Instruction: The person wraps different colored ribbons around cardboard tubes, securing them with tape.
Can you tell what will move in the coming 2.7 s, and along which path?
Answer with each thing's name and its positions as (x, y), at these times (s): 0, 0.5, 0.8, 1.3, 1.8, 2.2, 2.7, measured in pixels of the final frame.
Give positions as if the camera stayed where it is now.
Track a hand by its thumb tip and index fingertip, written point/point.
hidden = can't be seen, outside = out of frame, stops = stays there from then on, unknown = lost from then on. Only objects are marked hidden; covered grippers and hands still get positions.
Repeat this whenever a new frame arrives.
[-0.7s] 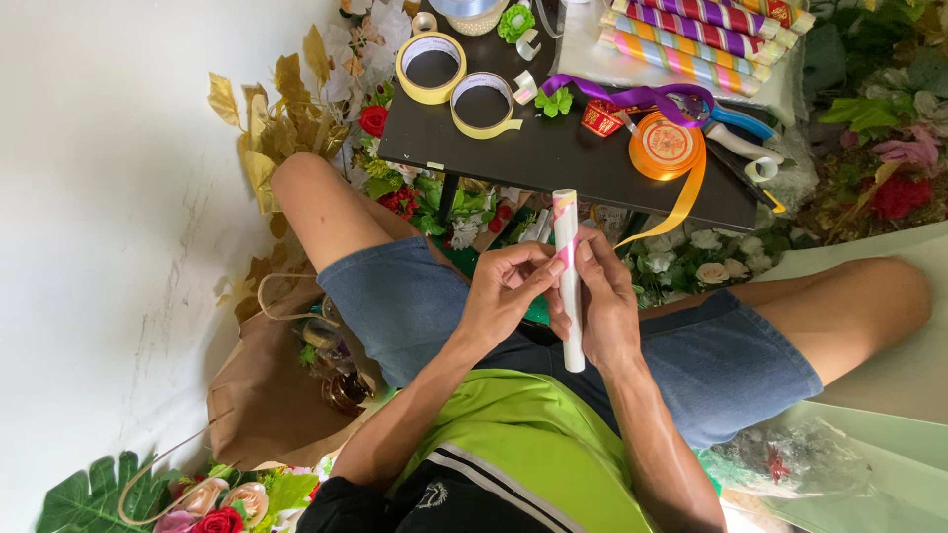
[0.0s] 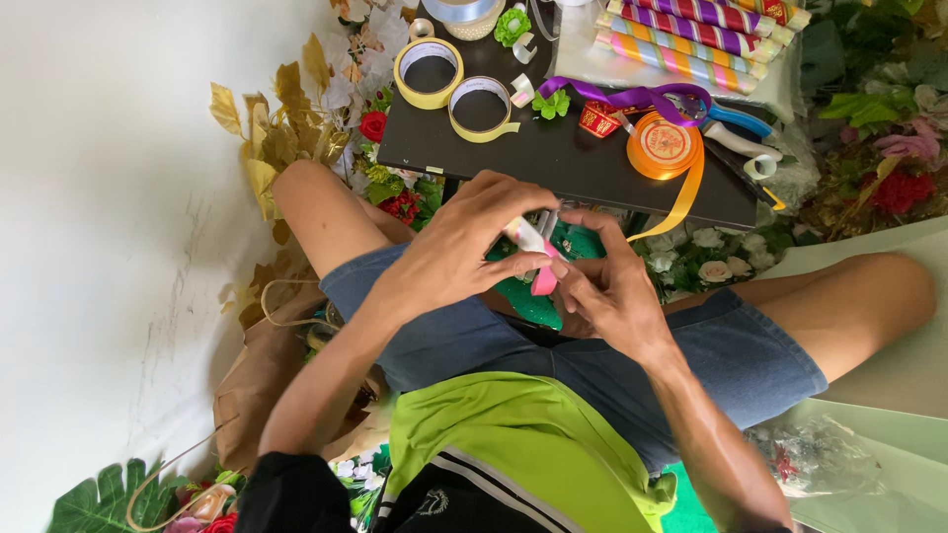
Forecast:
white cardboard tube: (532, 241) (567, 245) (570, 209) (574, 214) (569, 220) (564, 219) (554, 225)
pink ribbon: (547, 272) (551, 261) (541, 250) (536, 242) (552, 245) (561, 243) (564, 241)
left hand: (545, 257)/(556, 193) (536, 255)/(532, 262) (517, 239)/(528, 251) (517, 241)/(528, 264) (516, 237)/(543, 269) (525, 243)/(532, 266) (538, 244)/(543, 273)
right hand: (559, 266)/(565, 219) (586, 233)/(605, 181) (572, 237)/(566, 224) (541, 239)/(559, 259) (539, 244)/(559, 258) (536, 240)/(556, 257) (518, 243)/(543, 258)

